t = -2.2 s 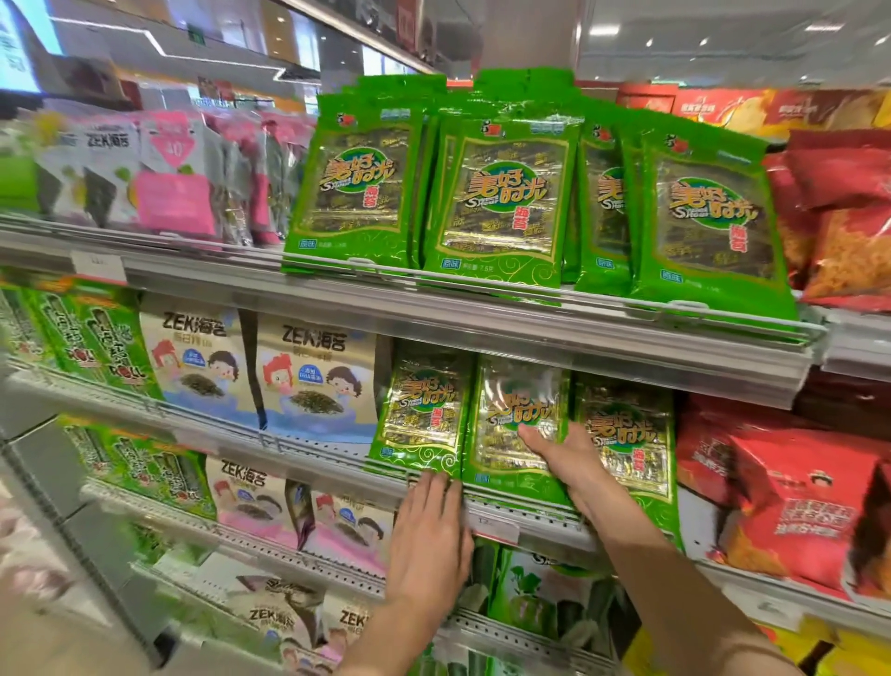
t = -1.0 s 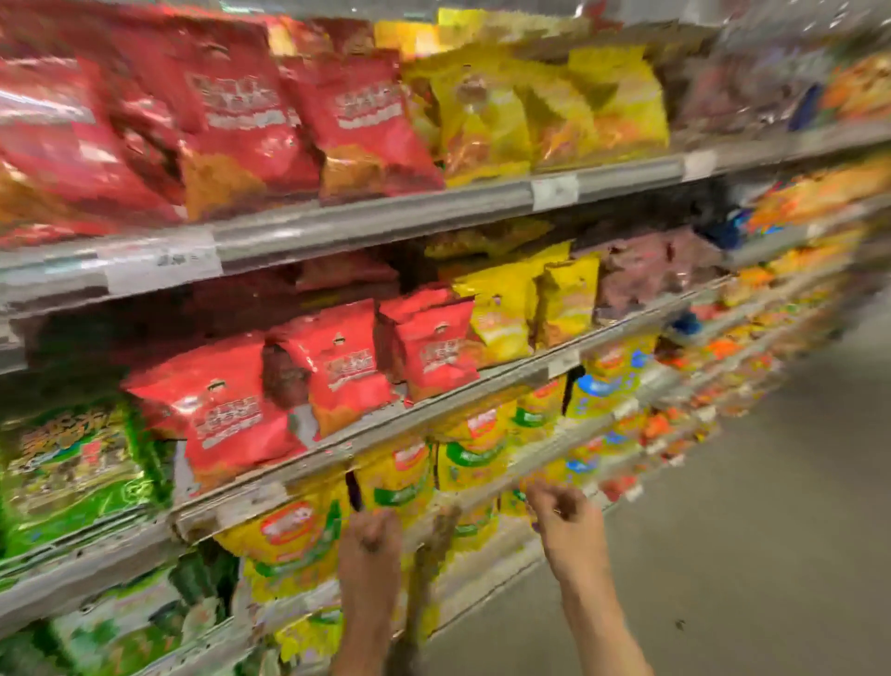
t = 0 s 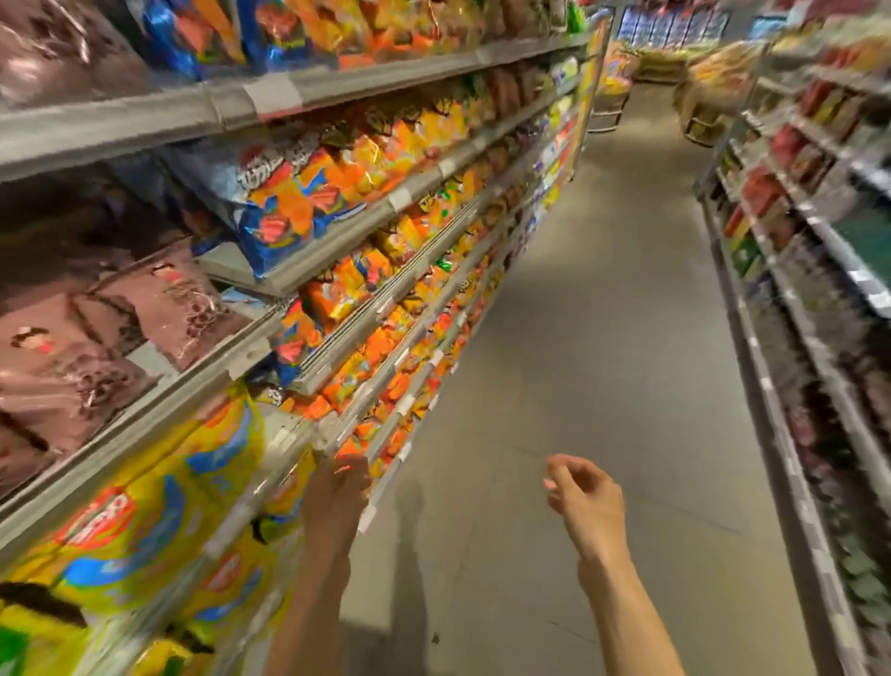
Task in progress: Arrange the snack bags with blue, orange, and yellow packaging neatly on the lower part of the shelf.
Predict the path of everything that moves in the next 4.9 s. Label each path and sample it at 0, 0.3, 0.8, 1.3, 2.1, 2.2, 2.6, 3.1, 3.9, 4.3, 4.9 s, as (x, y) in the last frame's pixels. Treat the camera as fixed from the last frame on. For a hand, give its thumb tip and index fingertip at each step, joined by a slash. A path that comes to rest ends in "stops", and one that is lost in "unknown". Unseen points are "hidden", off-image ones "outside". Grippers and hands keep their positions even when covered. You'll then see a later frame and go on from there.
orange potato stick bag: (337, 290) (337, 290) (337, 290) (337, 290) (345, 291) (344, 291) (344, 289) (355, 275) (380, 263) stops
blue potato chip bag: (373, 266) (373, 266) (373, 266) (373, 266) (372, 271) (371, 270) (371, 271) (394, 250) (417, 250) (405, 257) (347, 285)
left hand: (362, 459)/(367, 457) (395, 378)/(395, 374) (413, 322)/(422, 320) (370, 305)/(372, 305) (351, 284)/(327, 295) (351, 284)/(331, 297) (353, 271)/(326, 296) (358, 264)/(331, 272) (379, 261)/(355, 256) (369, 262)/(373, 278) (350, 313)/(328, 326)
right hand: (550, 468)/(545, 466) (542, 369)/(539, 366) (498, 287)/(496, 288) (427, 263)/(427, 268) (369, 274)/(362, 261) (367, 277)/(362, 263) (364, 268)/(360, 266) (389, 245)/(390, 242) (423, 258)/(415, 247) (409, 266)/(402, 257) (339, 283)/(336, 280)

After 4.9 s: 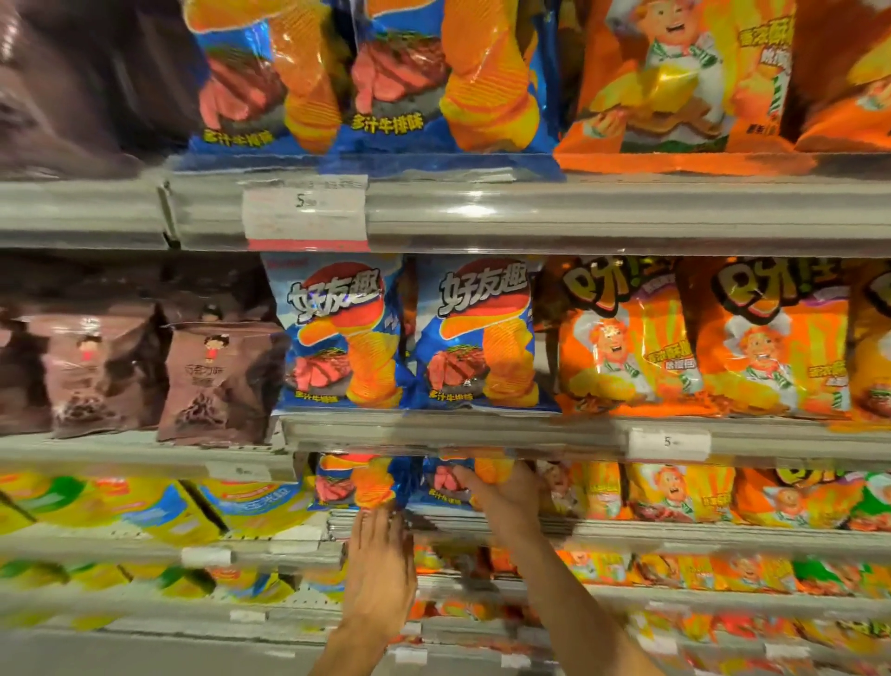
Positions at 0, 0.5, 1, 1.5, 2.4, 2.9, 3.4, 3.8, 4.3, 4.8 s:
yellow potato stick bag: (681, 492) (681, 492) (681, 492) (681, 492) (682, 487) (686, 488) (748, 490) (833, 492) (814, 492) (815, 494)
orange potato stick bag: (794, 496) (794, 496) (794, 496) (794, 496) (788, 490) (808, 495) outside outside outside (810, 562)
left hand: (408, 525)/(403, 501) (421, 535)/(402, 497) (513, 577)/(511, 561) (670, 532)/(663, 514) (710, 496)/(644, 457) (710, 475)/(644, 458) (752, 481)/(715, 481) (831, 506)/(817, 491) (839, 502)/(768, 473) (717, 520)/(707, 500)
right hand: (455, 470)/(473, 459) (444, 484)/(495, 465) (568, 539)/(569, 525) (817, 550)/(833, 542) (795, 494)/(799, 454) (834, 482)/(814, 453) outside outside outside (850, 605)/(828, 556)

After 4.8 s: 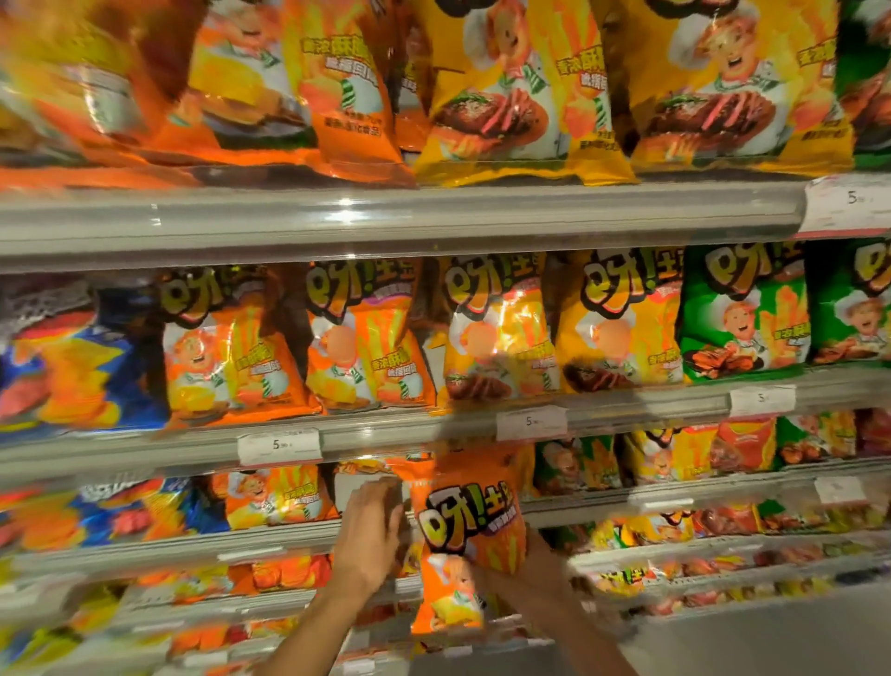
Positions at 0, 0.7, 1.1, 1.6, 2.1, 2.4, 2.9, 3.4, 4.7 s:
orange potato stick bag: (468, 535) (367, 483) (369, 484) stops
green potato stick bag: (576, 464) (576, 464) (576, 464) (576, 464) (576, 464) (576, 464) (583, 464) (592, 461) (682, 449)
yellow potato stick bag: (668, 454) (668, 454) (668, 454) (668, 454) (668, 454) (668, 454) (660, 454) (671, 453) (798, 504)
left hand: (397, 508)/(398, 490) (299, 585)/(299, 507) (298, 582)/(300, 509) (340, 551)/(321, 517) (526, 535)/(526, 533) (584, 499)/(550, 483) (602, 462)/(545, 439) (601, 463)/(568, 442) (689, 452)/(641, 431)
right hand: (459, 572)/(485, 526) (355, 475)/(379, 454) (354, 473)/(379, 464) (397, 506)/(413, 483) (612, 509)/(620, 505) (684, 489)/(701, 482) (660, 458)/(669, 430) (667, 447)/(683, 415) (801, 531)/(805, 502)

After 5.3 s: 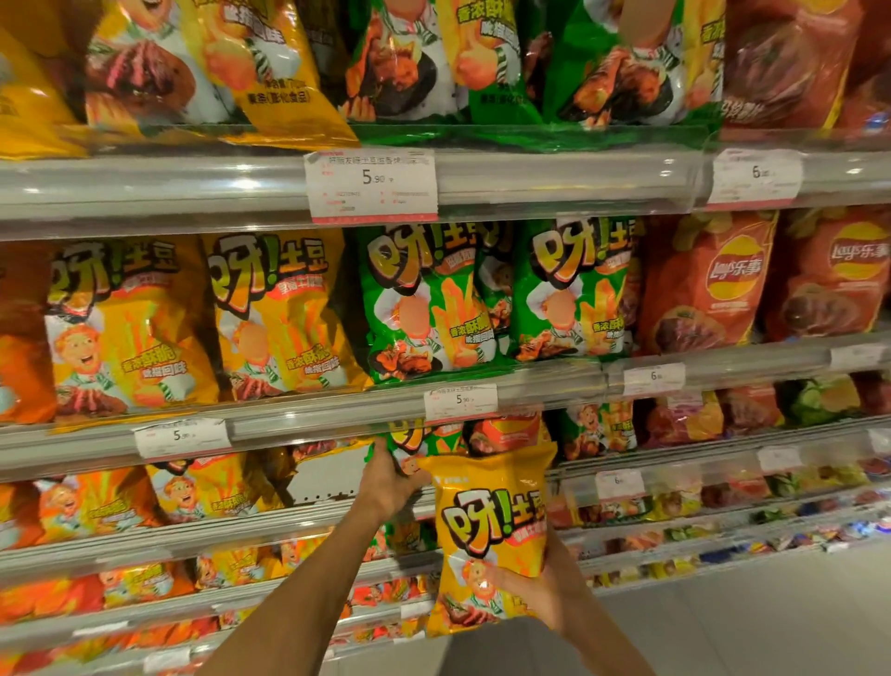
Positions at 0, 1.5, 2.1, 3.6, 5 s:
yellow potato stick bag: (489, 537) (307, 471) stops
red Lay's chip bag: (507, 433) (507, 433) (507, 433) (523, 442) (613, 422)
green potato stick bag: (599, 428) (599, 428) (599, 428) (585, 435) (716, 456)
left hand: (426, 477)/(405, 452) (204, 561)/(186, 509) (340, 525)/(338, 514) (529, 448)/(508, 436) (626, 435)/(588, 413)
right hand: (475, 574)/(502, 517) (275, 469)/(318, 441) (415, 499)/(423, 490) (579, 434)/(590, 411) (707, 491)/(717, 467)

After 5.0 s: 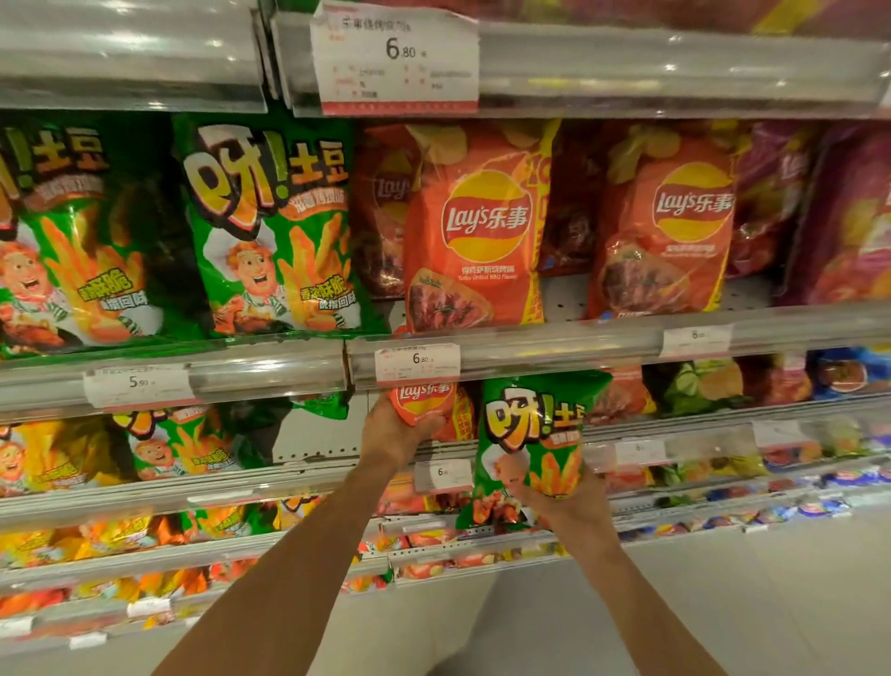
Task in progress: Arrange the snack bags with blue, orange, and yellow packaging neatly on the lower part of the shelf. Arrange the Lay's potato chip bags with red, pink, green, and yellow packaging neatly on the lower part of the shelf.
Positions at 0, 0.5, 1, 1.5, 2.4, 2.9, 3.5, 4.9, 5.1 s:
green potato stick bag: (530, 450) (418, 467) (315, 427) stops
red Lay's chip bag: (621, 393) (621, 393) (621, 393) (621, 393) (621, 393) (621, 393) (607, 394) (629, 392) (668, 394)
left hand: (444, 420)/(414, 393) (355, 464)/(343, 446) (267, 524)/(247, 462) (273, 527)/(250, 462) (345, 498)/(334, 477) (513, 440)/(491, 422) (551, 409)/(494, 383) (528, 406)/(488, 388) (554, 401)/(497, 375)
right hand: (508, 491)/(534, 462) (402, 514)/(426, 468) (299, 429)/(338, 400) (284, 425)/(333, 404) (421, 467)/(421, 454) (637, 437)/(643, 434) (597, 396)/(621, 368) (619, 385)/(645, 363) (656, 400)/(685, 379)

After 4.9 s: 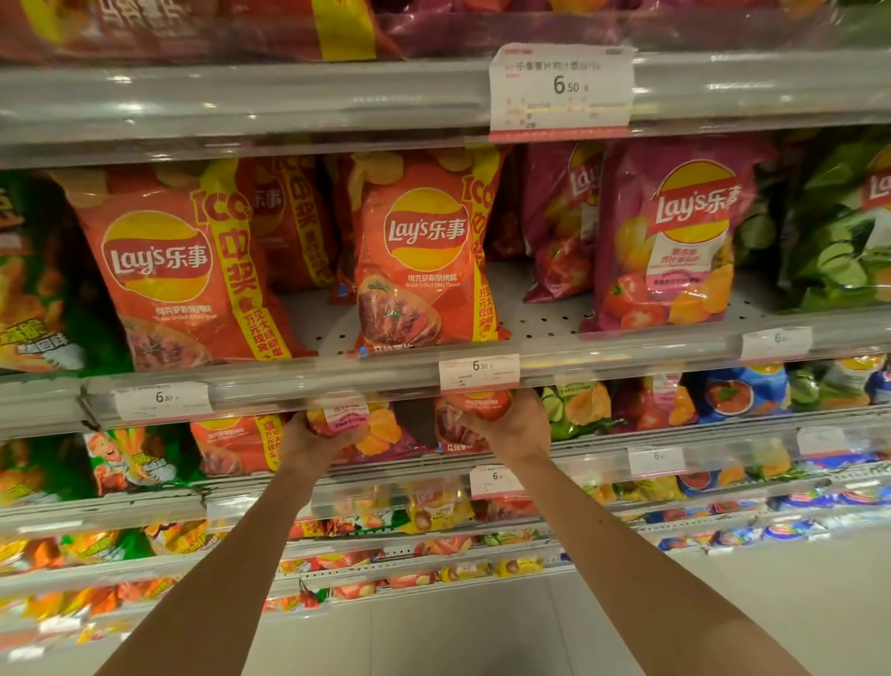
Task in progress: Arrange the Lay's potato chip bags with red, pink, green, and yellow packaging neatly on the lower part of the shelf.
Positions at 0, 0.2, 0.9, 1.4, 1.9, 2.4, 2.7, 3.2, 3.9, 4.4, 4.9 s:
pink Lay's chip bag: (359, 426) (381, 424) (481, 415) stops
red Lay's chip bag: (473, 418) (513, 420) (586, 444) (469, 455) (353, 431) (353, 428) (352, 430) stops
green Lay's chip bag: (576, 408) (576, 408) (576, 408) (576, 408) (576, 408) (576, 408) (576, 408) (576, 408) (575, 411) (560, 413) (550, 415)
left hand: (366, 434)/(335, 414) (392, 429)/(343, 401) (489, 427)/(448, 397) (399, 458)/(380, 425) (306, 514)/(288, 459) (308, 525)/(293, 463) (317, 514)/(296, 461) (494, 482)/(486, 471) (585, 397)/(530, 383) (586, 403)/(538, 414) (574, 402)/(511, 396)
right hand: (455, 412)/(498, 386) (494, 427)/(536, 404) (560, 479)/(606, 446) (447, 493)/(491, 441) (332, 432)/(379, 399) (331, 450)/(385, 411) (345, 460)/(390, 420) (565, 465)/(566, 452) (650, 404)/(672, 382) (629, 402)/(642, 389) (631, 393)/(659, 404)

